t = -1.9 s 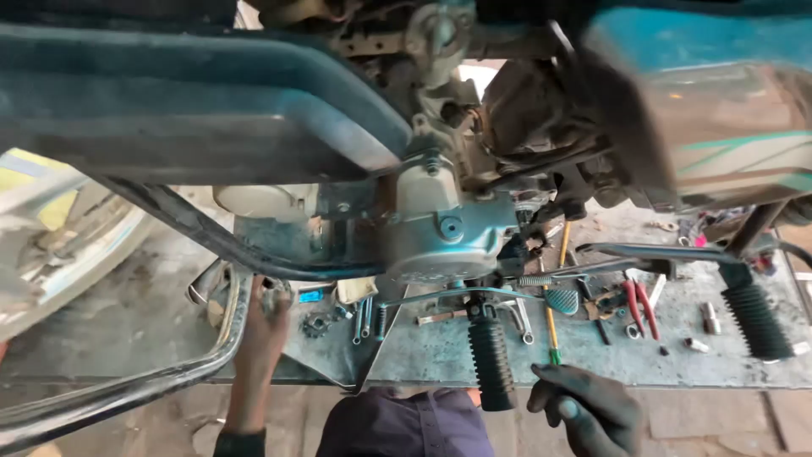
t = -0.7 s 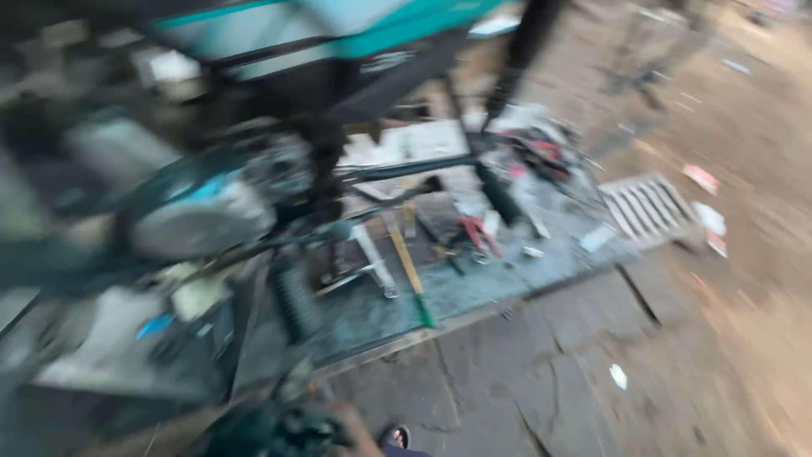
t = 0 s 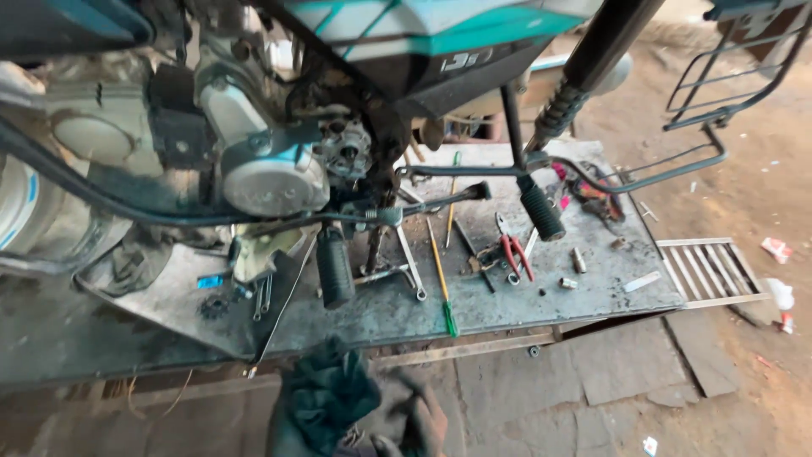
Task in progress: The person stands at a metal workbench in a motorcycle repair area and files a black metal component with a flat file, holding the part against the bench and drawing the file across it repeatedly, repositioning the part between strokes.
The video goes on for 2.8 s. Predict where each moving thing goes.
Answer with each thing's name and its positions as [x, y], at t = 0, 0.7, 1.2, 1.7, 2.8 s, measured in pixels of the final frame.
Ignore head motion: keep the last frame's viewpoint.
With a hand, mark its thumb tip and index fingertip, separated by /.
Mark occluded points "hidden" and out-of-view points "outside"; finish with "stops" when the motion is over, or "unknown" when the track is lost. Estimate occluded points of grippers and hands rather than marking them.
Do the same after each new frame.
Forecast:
dark greasy rag: [385, 396] [483, 376] [403, 380] [412, 404] [470, 426]
right hand: [348, 440]/[358, 394] [496, 364]/[473, 365] [397, 382]/[400, 376] [413, 380]/[415, 375] [491, 415]/[475, 408]

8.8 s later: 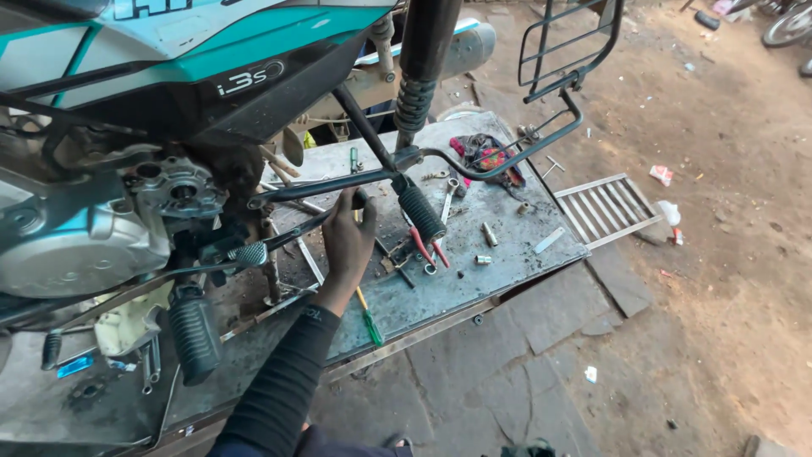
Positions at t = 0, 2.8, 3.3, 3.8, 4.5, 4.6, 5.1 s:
dark greasy rag: [527, 449] [419, 443] [460, 400] [447, 426] [420, 436] [397, 426] [344, 449]
motorcycle side stand: [308, 225] [250, 332] stops
right hand: outside/[355, 3] [429, 444]/[428, 424] [462, 386]/[458, 369] [464, 438]/[466, 372] [431, 433]/[442, 428] [435, 417]/[451, 432] [448, 418]/[439, 407]

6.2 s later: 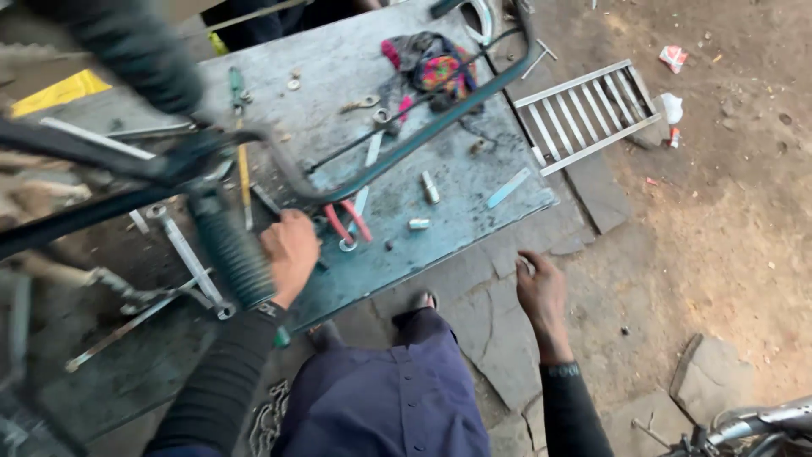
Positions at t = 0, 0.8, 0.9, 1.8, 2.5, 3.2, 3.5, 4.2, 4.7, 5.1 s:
dark greasy rag: [247, 415] [230, 385] [305, 357] [455, 273] [447, 187] [443, 207] [441, 217] [485, 264] [462, 293] [509, 213]
flat metal file: [507, 188] [495, 197] [504, 186] [577, 256] [591, 222] [578, 228] [593, 248] [587, 207] [577, 205] [569, 210]
black U-shaped component: [263, 302] [227, 299] [297, 286] [492, 206] [499, 196] [495, 201] [501, 210] [502, 210] stops
left hand: [315, 235]/[293, 218] [237, 336]/[195, 365] [306, 319]/[280, 347] [451, 238]/[438, 253] [482, 184]/[481, 182] [473, 205]/[472, 204] [480, 209]/[479, 206] [497, 247]/[484, 246] [465, 289]/[457, 284] [510, 201]/[514, 191]
right hand: [518, 260]/[521, 250] [505, 196]/[507, 191] [507, 200]/[513, 195] [564, 282]/[556, 277] [573, 250]/[569, 245] [552, 260]/[564, 249] [565, 268]/[569, 265] [573, 220]/[569, 220] [556, 217]/[558, 214] [549, 223]/[547, 227]

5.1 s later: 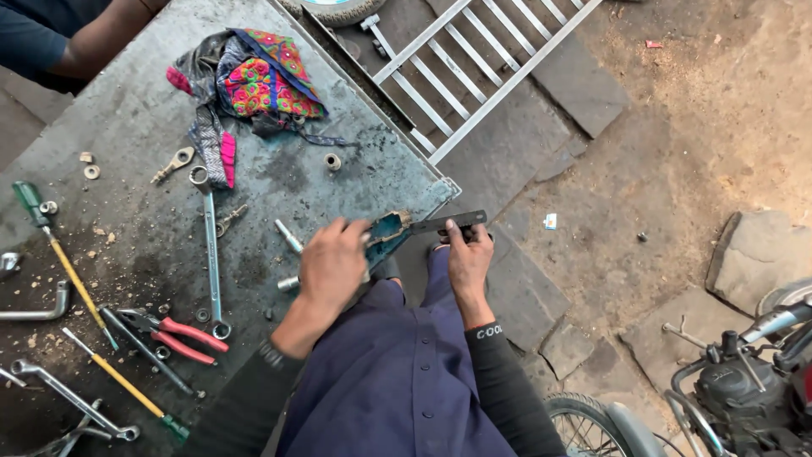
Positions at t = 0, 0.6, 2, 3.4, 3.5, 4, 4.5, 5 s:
flat metal file: [449, 222] [447, 222] [441, 209] [417, 207] [421, 205] [410, 223] [417, 222] [410, 222]
black U-shaped component: [381, 235] [336, 250] [336, 254] [334, 257] stops
left hand: [360, 243]/[365, 226] [386, 221]/[384, 228] [389, 214]/[382, 229] [384, 216]/[379, 228] stops
right hand: [449, 224]/[450, 227] [446, 223]/[447, 230] [446, 209]/[446, 210] [427, 201]/[432, 203] [422, 205]/[429, 204] [416, 222]/[422, 221] stops

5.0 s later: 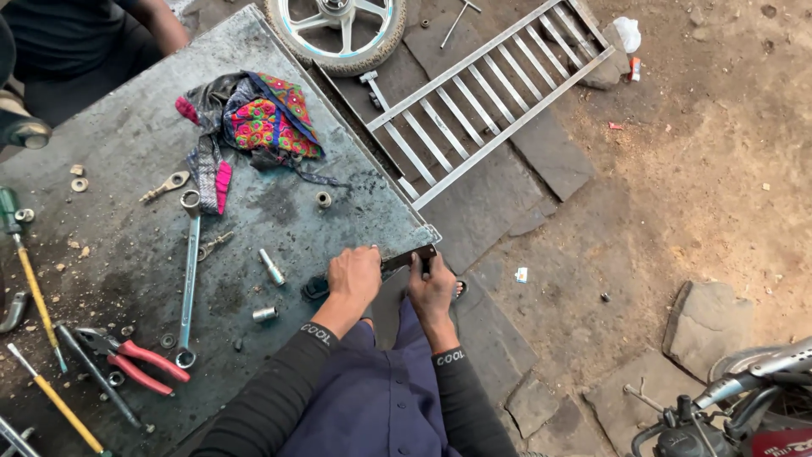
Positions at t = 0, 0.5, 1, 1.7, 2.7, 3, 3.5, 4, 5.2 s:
flat metal file: [406, 258] [416, 252] [423, 257] [424, 257] [413, 248] [401, 251] [423, 241] [409, 242] [452, 236]
black U-shaped component: [320, 287] [319, 286] [318, 285] [320, 284] [319, 284] [320, 286] [320, 284] [317, 285] [325, 271]
left hand: [375, 251]/[370, 262] [375, 253]/[371, 259] [374, 252]/[370, 260] [377, 251]/[371, 261] [375, 254]/[371, 260] [375, 251]/[370, 260] [375, 251]/[371, 260] [375, 249]/[370, 260] [357, 275]/[341, 252]
right hand: [413, 256]/[419, 258] [418, 254]/[421, 253] [428, 255]/[431, 254] [433, 256]/[436, 254] [419, 246]/[423, 241] [406, 252]/[409, 248] [423, 240]/[428, 241] [412, 240]/[418, 240] [453, 236]/[453, 226]

